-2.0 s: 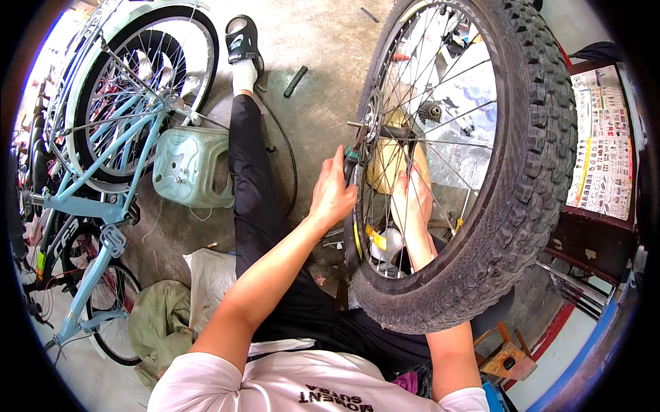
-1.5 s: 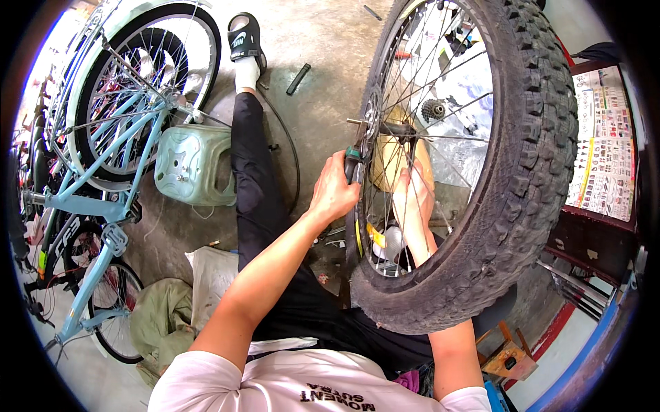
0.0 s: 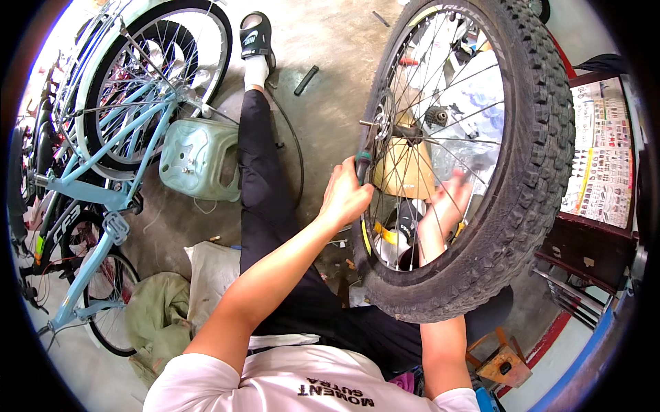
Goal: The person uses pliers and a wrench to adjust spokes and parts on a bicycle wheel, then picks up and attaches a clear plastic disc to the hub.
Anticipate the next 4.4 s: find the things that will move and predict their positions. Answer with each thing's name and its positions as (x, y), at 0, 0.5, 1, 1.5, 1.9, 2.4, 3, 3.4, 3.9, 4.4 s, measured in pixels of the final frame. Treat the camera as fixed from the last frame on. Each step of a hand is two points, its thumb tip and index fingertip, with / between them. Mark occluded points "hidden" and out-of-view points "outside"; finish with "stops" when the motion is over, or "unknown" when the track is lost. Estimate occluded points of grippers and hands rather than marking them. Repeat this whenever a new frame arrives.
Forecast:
bicycle wheel with knobby tire: (454, 152) (472, 153) (447, 140) (450, 139) (429, 135) (351, 109) (349, 110) (346, 113) (451, 151) (439, 156)
green-handled pliers: (364, 160) (327, 176) (318, 194) stops
open-end metal wrench: hidden (594, 152) (574, 148) (576, 147) (541, 127) (439, 125) (436, 125) (432, 129) (374, 200) (366, 205)
left hand: (364, 186)/(351, 160) (326, 191)/(315, 182) (367, 112)/(364, 106) (374, 109)/(366, 115) (363, 106)/(353, 114) (335, 102)/(332, 109) (330, 100)/(329, 102) (323, 96)/(325, 94) (493, 100)/(518, 74) (502, 94)/(518, 66)
right hand: (449, 188)/(451, 178) (575, 169)/(574, 139) (548, 169)/(548, 129) (548, 175)/(550, 131) (524, 143)/(509, 121) (420, 127)/(416, 138) (414, 127)/(411, 131) (412, 131)/(407, 136) (373, 210)/(373, 211) (361, 216)/(358, 221)

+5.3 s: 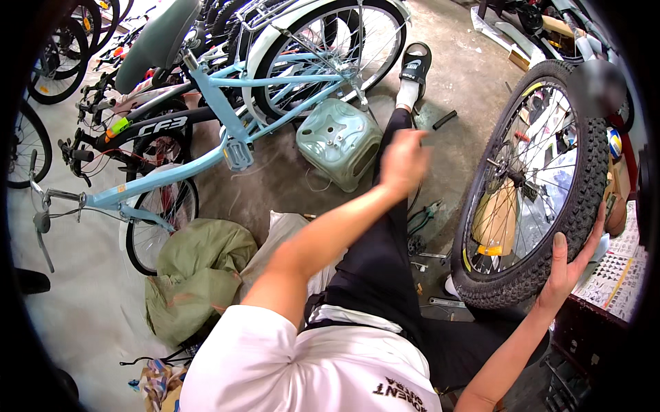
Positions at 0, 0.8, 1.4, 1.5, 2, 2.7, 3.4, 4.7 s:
bicycle wheel with knobby tire: (528, 183) (541, 181) (560, 194) (560, 194) (518, 166) (531, 171) stops
small metal axle spacer: hidden (407, 133) (554, 212) (556, 213) (529, 205) (524, 185) (507, 173) (507, 171)
left hand: (428, 150)/(425, 134) (409, 135)/(407, 130) (550, 207)/(555, 197) (550, 201)/(558, 191) (554, 91)/(551, 62) (574, 105)/(571, 80) (579, 108)/(577, 87) (575, 101)/(575, 82)
right hand: (567, 232)/(602, 206) (560, 211)/(597, 186) (549, 220)/(568, 212) (551, 220)/(567, 216) (530, 206)/(530, 204) (512, 194)/(530, 183) (500, 193)/(516, 176) (500, 191)/(510, 179)

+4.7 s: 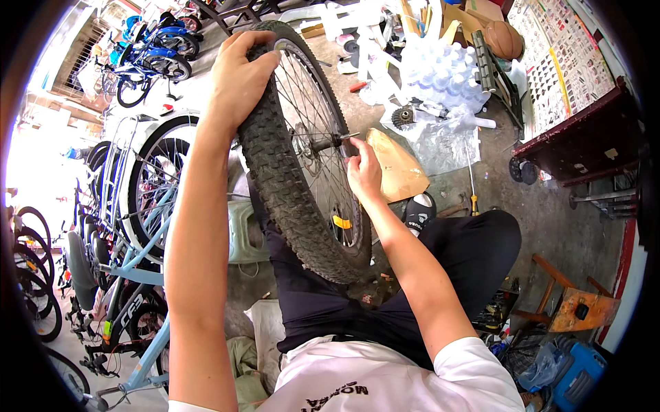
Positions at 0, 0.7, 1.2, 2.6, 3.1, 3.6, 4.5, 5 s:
bicycle wheel with knobby tire: (306, 152) (308, 154) (317, 153) (323, 164) (320, 171) (322, 165) (330, 172) (324, 168)
small metal axle nut: hidden hidden hidden (373, 64) (370, 136) (363, 143) (366, 143) (373, 140)
left hand: (272, 55)/(268, 35) (266, 54)/(257, 46) (230, 253)/(223, 253) (357, 68)/(376, 47) (347, 83)/(354, 58) (353, 98)/(357, 78) (375, 98)/(378, 79) (360, 98)/(363, 80)
right hand: (355, 158)/(352, 141) (309, 162)/(322, 88) (363, 137)/(378, 71) (387, 69)/(369, 76) (371, 132)/(366, 139) (360, 147)/(359, 151) (365, 146)/(361, 146) (375, 145)/(371, 142)

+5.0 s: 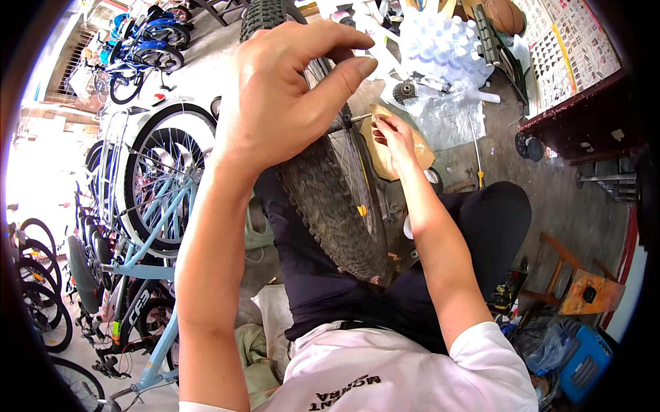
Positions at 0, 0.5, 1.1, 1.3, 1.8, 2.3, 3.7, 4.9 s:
bicycle wheel with knobby tire: (322, 142) (301, 155) (290, 154) (283, 155) (279, 149) (281, 150) stops
left hand: (358, 63)/(360, 45) (347, 92)/(353, 71) (277, 94)/(233, 63) (266, 99)/(234, 67) (262, 94)/(234, 62) (271, 86)/(243, 57) (283, 73)/(256, 45) (281, 76)/(254, 47)
right hand: (375, 121)/(372, 117) (372, 120)/(369, 112) (368, 122)/(364, 116) (365, 128)/(363, 120) (366, 127)/(362, 119) (369, 125)/(367, 120) (384, 120)/(369, 119) (389, 141)/(381, 150)

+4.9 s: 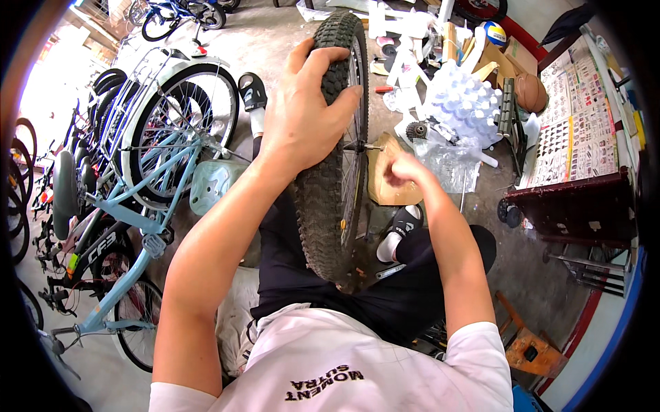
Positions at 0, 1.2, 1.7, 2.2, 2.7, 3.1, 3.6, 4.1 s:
right hand: (393, 170)/(383, 175) (400, 149)/(386, 146) (391, 163)/(377, 160) (395, 143)/(384, 137) (397, 147)/(384, 141) (398, 147)/(382, 143) (395, 150)/(381, 148) (391, 146)/(377, 142)

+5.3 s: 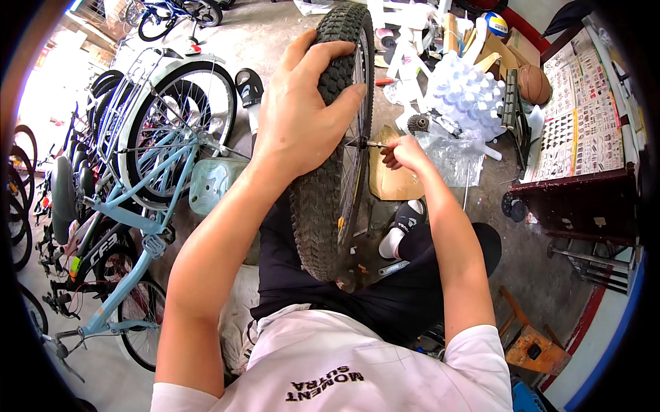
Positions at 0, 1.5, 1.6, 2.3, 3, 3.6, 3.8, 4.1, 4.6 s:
right hand: (395, 151)/(382, 153) (398, 145)/(386, 143) (397, 143)/(384, 139) (397, 140)/(385, 137) (399, 138)/(386, 136) (387, 156)/(380, 163) (391, 145)/(379, 142) (399, 140)/(386, 137) (391, 160)/(379, 163)

